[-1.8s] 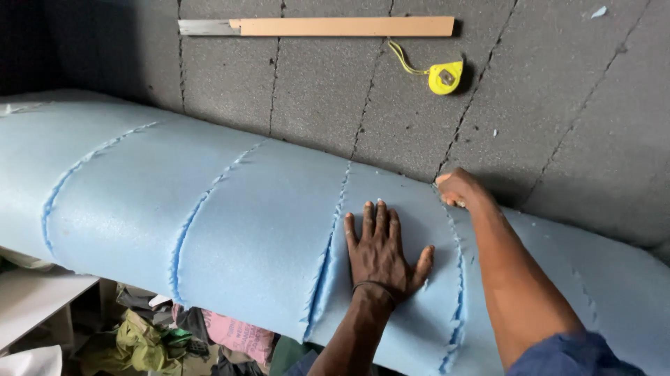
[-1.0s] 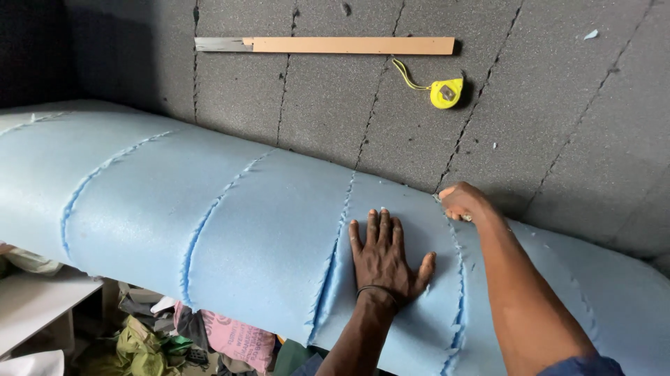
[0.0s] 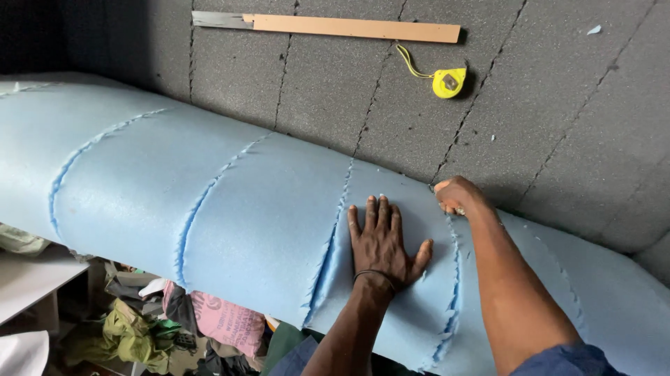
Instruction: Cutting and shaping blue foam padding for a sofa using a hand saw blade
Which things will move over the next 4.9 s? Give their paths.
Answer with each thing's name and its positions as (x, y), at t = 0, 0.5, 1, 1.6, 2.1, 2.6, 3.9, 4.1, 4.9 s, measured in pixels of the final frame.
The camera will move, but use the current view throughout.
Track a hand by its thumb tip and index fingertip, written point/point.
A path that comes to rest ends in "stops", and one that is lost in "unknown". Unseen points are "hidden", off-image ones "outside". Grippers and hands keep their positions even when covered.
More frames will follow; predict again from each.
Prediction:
thin metal hacksaw blade: (434, 190) (442, 199) (443, 202) (452, 201) (452, 211) (452, 212) (471, 263) (475, 293) (438, 247)
left hand: (431, 245)/(396, 210) (432, 244)/(396, 209) (431, 245)/(396, 210) (432, 245)/(397, 210) (432, 245)/(397, 210) (434, 246)/(399, 210) (433, 246)/(396, 211) (432, 245)/(395, 209) (396, 244)/(374, 207)
right hand: (443, 201)/(437, 194) (450, 210)/(442, 201) (453, 211)/(447, 201) (459, 205)/(458, 198) (458, 216)/(454, 206) (458, 217)/(451, 210) (482, 277)/(470, 259) (498, 319)/(472, 285) (469, 316)/(467, 303)

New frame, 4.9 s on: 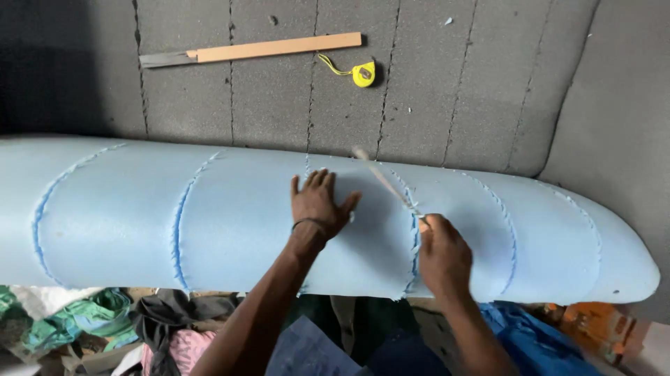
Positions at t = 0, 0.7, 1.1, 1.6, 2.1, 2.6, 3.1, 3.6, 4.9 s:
thin metal hacksaw blade: (389, 186) (375, 181) (379, 184) (379, 181) (381, 177) (377, 179) (378, 178) (380, 181) (315, 151)
left hand: (358, 194)/(333, 175) (302, 211)/(276, 186) (304, 208)/(277, 187) (308, 209)/(280, 185) (307, 207)/(278, 180) (303, 210)/(277, 181) (302, 209)/(276, 180) (292, 164)/(276, 161) (293, 163)/(274, 163)
right hand: (428, 230)/(424, 221) (407, 216)/(408, 215) (408, 217)/(410, 216) (409, 216)/(410, 217) (410, 214)/(413, 209) (407, 213)/(410, 207) (405, 213)/(408, 206) (409, 214)/(412, 212) (326, 166)/(321, 160)

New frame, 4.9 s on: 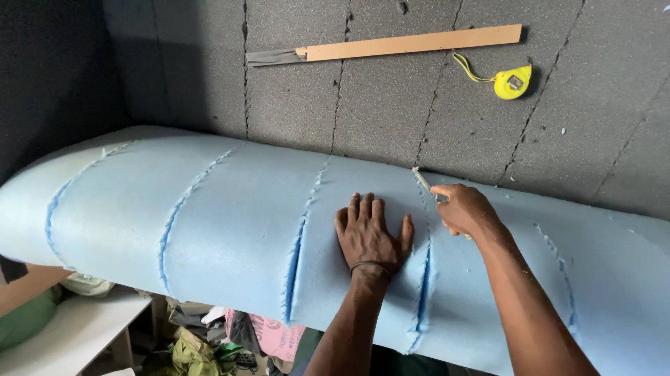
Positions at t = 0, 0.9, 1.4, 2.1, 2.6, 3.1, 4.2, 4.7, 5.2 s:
thin metal hacksaw blade: (427, 186) (420, 178) (423, 174) (418, 176) (417, 170) (420, 172) (422, 176) (423, 177) (430, 188)
right hand: (441, 210)/(431, 195) (431, 197)/(424, 184) (432, 195)/(425, 181) (431, 191)/(421, 180) (427, 183)/(418, 172) (429, 180)/(422, 176) (421, 180)/(420, 181) (426, 188)/(421, 181) (436, 193)/(430, 187)

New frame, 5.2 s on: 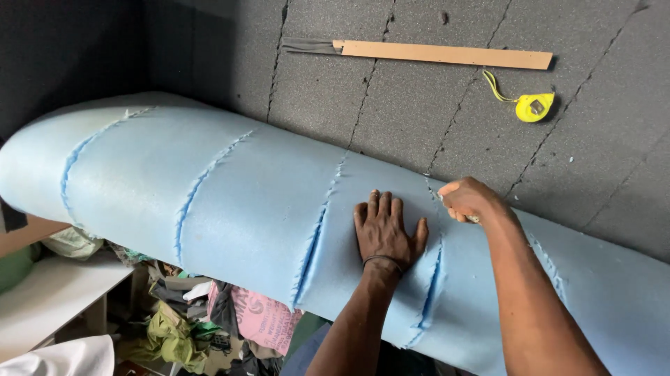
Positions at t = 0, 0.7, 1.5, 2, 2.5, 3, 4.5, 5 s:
thin metal hacksaw blade: (441, 198) (447, 211) (447, 239) (448, 294) (498, 285) (439, 226) (433, 232) (433, 231)
left hand: (424, 218)/(400, 211) (423, 219)/(399, 211) (425, 221)/(400, 213) (427, 222)/(398, 210) (367, 229)/(349, 201) (299, 228)/(274, 197) (296, 233)/(272, 202) (296, 232)/(274, 203)
right hand: (448, 204)/(440, 198) (450, 221)/(444, 210) (446, 246)/(443, 233) (459, 325)/(444, 289) (497, 366)/(492, 347) (442, 282)/(445, 282) (438, 276)/(441, 289) (437, 278)/(440, 287)

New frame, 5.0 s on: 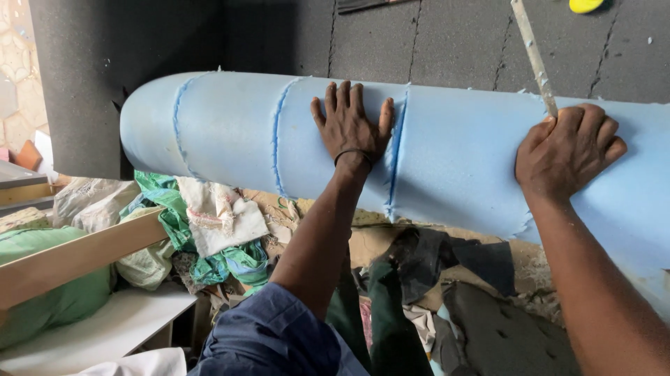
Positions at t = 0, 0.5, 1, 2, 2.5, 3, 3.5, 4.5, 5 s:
thin metal hacksaw blade: (535, 59) (531, 58) (528, 69) (531, 78) (424, 58) (411, 78) (407, 76) (412, 95) (413, 97)
left hand: (389, 101)/(360, 90) (387, 101)/(358, 85) (386, 104)/(356, 83) (366, 72)/(342, 74) (365, 65)/(344, 69) stops
right hand: (553, 118)/(560, 124) (549, 120)/(558, 121) (550, 122)/(556, 121) (555, 127)/(556, 124) (437, 73)/(431, 69) (421, 84)/(421, 87) (419, 82)/(413, 90) (421, 93)/(417, 100) (425, 95)/(420, 101)

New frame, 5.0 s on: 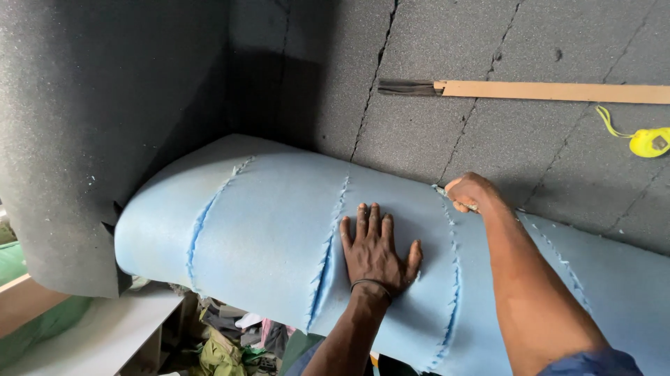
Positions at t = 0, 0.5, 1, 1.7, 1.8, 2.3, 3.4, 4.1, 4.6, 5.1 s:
thin metal hacksaw blade: (442, 191) (445, 195) (450, 197) (445, 194) (450, 199) (448, 202) (464, 262) (472, 339) outside outside
left hand: (417, 243)/(390, 219) (418, 243)/(390, 218) (417, 243)/(390, 218) (417, 244)/(389, 220) (418, 244)/(390, 219) (418, 245)/(391, 221) (419, 246)/(391, 220) (421, 247)/(389, 220) (380, 255)/(364, 228) (339, 269)/(322, 229)
right hand: (456, 198)/(448, 196) (458, 203)/(450, 204) (463, 207)/(455, 206) (453, 201)/(446, 200) (461, 205)/(453, 205) (456, 214)/(448, 217) (477, 280)/(466, 266) outside/(467, 328) outside outside

